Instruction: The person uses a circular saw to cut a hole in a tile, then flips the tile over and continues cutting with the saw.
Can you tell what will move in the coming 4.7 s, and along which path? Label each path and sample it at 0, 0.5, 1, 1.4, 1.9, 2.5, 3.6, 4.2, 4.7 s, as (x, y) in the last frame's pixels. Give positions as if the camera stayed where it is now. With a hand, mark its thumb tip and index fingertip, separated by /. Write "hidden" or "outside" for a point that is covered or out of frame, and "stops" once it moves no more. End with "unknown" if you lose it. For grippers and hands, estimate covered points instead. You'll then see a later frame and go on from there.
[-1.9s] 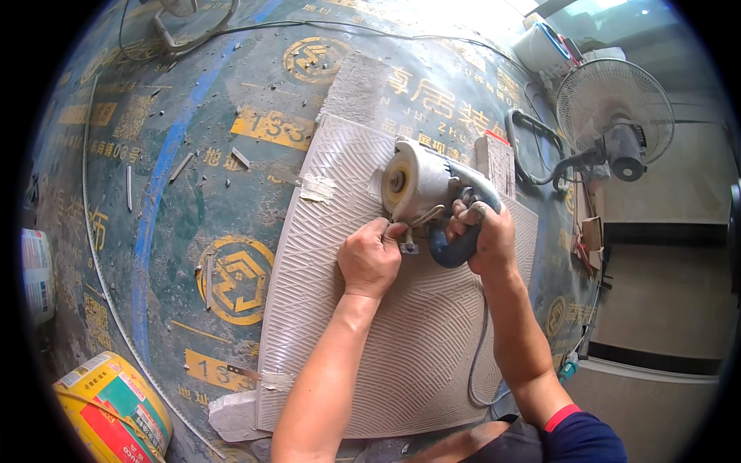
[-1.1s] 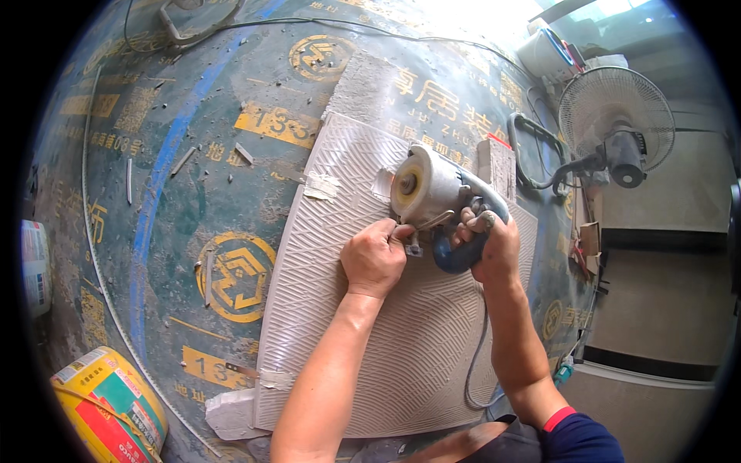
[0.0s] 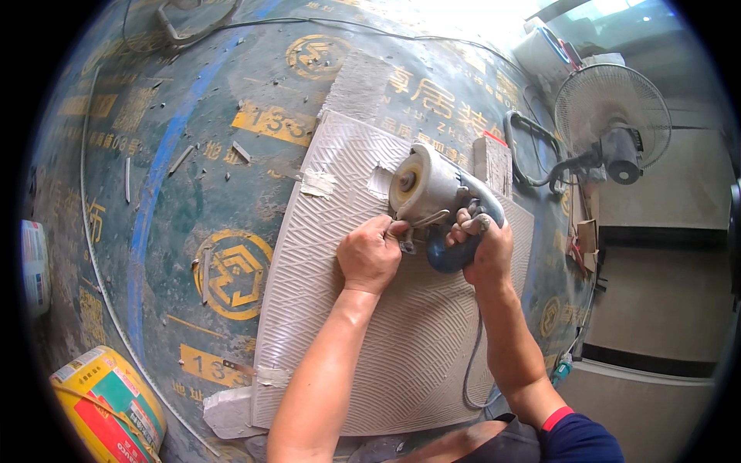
right hand: (470, 218)/(472, 210) (471, 226)/(474, 217) (467, 221)/(470, 214) (467, 223)/(468, 208) (464, 216)/(466, 208) (469, 223)/(472, 216) (459, 212)/(457, 197) (463, 216)/(462, 201) (458, 210)/(455, 191)

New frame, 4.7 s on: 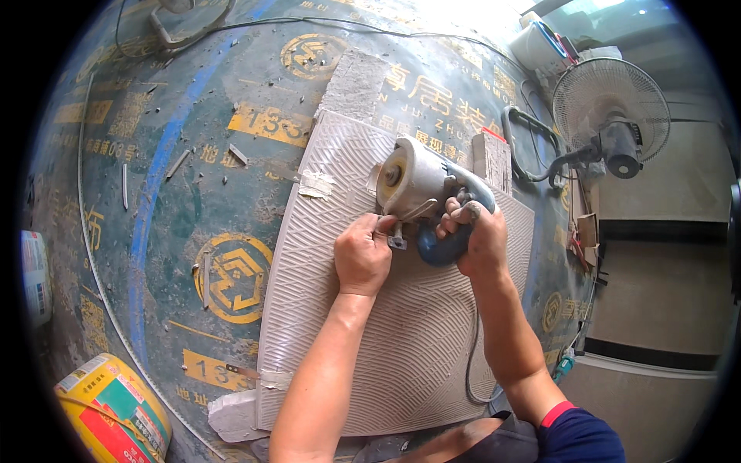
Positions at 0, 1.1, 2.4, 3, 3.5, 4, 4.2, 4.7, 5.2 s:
left hand: (386, 216)/(379, 228) (391, 220)/(381, 236) (410, 219)/(395, 233) (408, 219)/(394, 233) (396, 218)/(384, 236) (392, 217)/(384, 232) (394, 218)/(385, 236) (389, 216)/(383, 232) (397, 222)/(388, 237)

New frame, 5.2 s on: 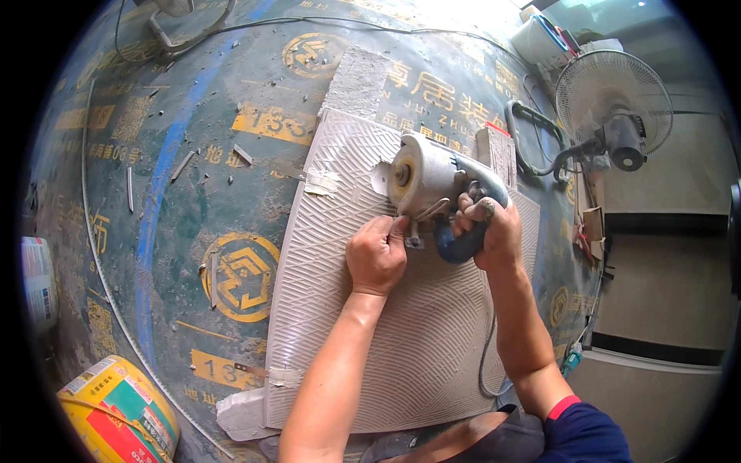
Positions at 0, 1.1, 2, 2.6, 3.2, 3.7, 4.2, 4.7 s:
silver circular saw with blue handle: (443, 189) (451, 198) (446, 191) (432, 177) stops
right hand: (473, 205)/(468, 185) (480, 219)/(479, 204) (476, 208)/(472, 192) (469, 196)/(459, 179) (469, 195)/(458, 174) (469, 194)/(453, 170) (469, 194)/(453, 171) (467, 187)/(453, 163)

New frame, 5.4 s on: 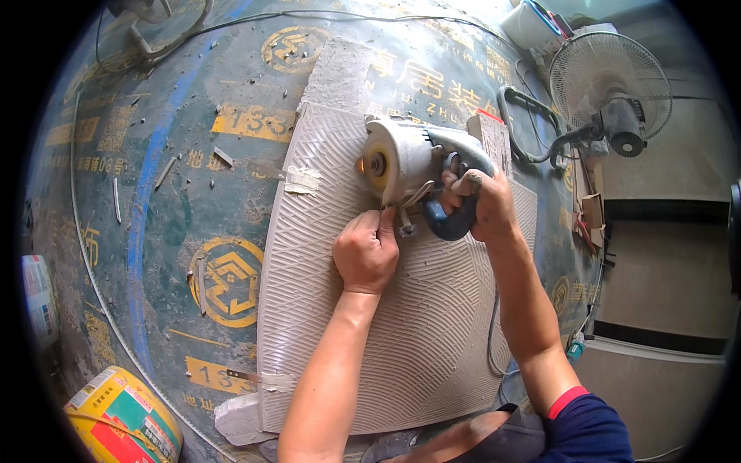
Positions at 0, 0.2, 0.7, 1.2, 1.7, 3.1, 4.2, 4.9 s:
silver circular saw with blue handle: (423, 169) (428, 171) (434, 176) (436, 177) (436, 178) (437, 191) stops
left hand: (389, 209)/(382, 228) (390, 209)/(382, 228) (393, 210)/(384, 229) (393, 212)/(385, 226) (393, 210)/(384, 226) (390, 215)/(382, 228) (381, 223)/(377, 228) (379, 220)/(376, 227)
right hand: (460, 182)/(450, 159) (461, 175)/(448, 155) (470, 179)/(455, 157) (470, 188)/(459, 166) (468, 189)/(460, 169) (468, 208)/(463, 190) (459, 213)/(456, 192) (455, 211)/(454, 193)

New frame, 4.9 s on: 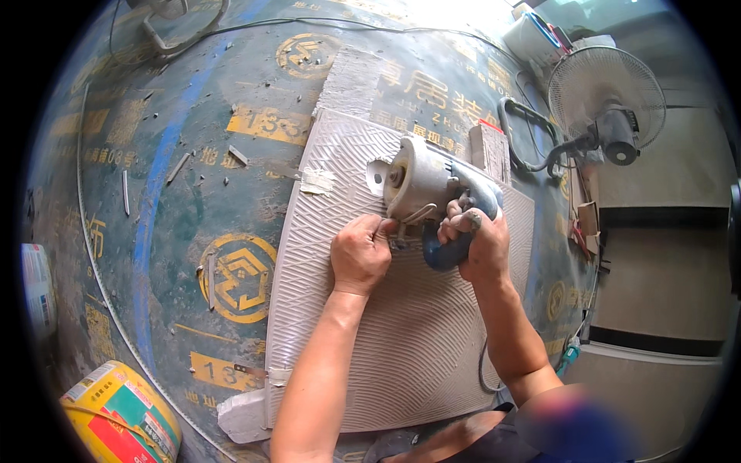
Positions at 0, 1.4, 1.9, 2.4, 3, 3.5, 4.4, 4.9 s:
silver circular saw with blue handle: (439, 194) (442, 192) (421, 190) stops
left hand: (386, 222)/(383, 228) (394, 219)/(386, 228) (369, 214)/(363, 223) (365, 216)/(362, 221) (368, 217)/(365, 220) (375, 210)/(369, 217) stops
right hand: (459, 213)/(458, 196) (465, 214)/(459, 189) (444, 208)/(445, 195) (441, 204)/(443, 193) (443, 207)/(440, 185) (444, 208)/(446, 192) (448, 199)/(448, 188) (448, 209)/(446, 189)

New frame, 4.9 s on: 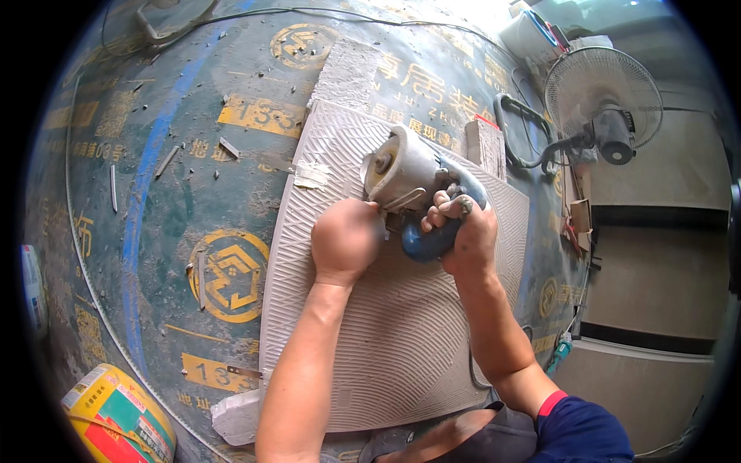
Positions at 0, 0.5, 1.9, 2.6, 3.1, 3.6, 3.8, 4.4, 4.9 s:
silver circular saw with blue handle: (420, 186) (420, 187) (434, 194) (423, 181) (461, 190) (577, 330) (579, 395) (522, 402) (488, 400)
left hand: (373, 211)/(371, 216) (371, 215)/(367, 218) (385, 215)/(377, 224) (374, 213)/(370, 223) (396, 219)/(371, 234) (401, 260)/(403, 228) (389, 199)/(402, 168) (331, 202)/(340, 161) (226, 227)/(199, 193)
right hand: (449, 206)/(447, 185) (446, 206)/(445, 187) (458, 213)/(460, 196) (452, 200)/(449, 179) (486, 214)/(487, 201) (606, 347)/(603, 339) (604, 410)/(600, 408) (548, 402)/(541, 402) (508, 423)/(505, 420)

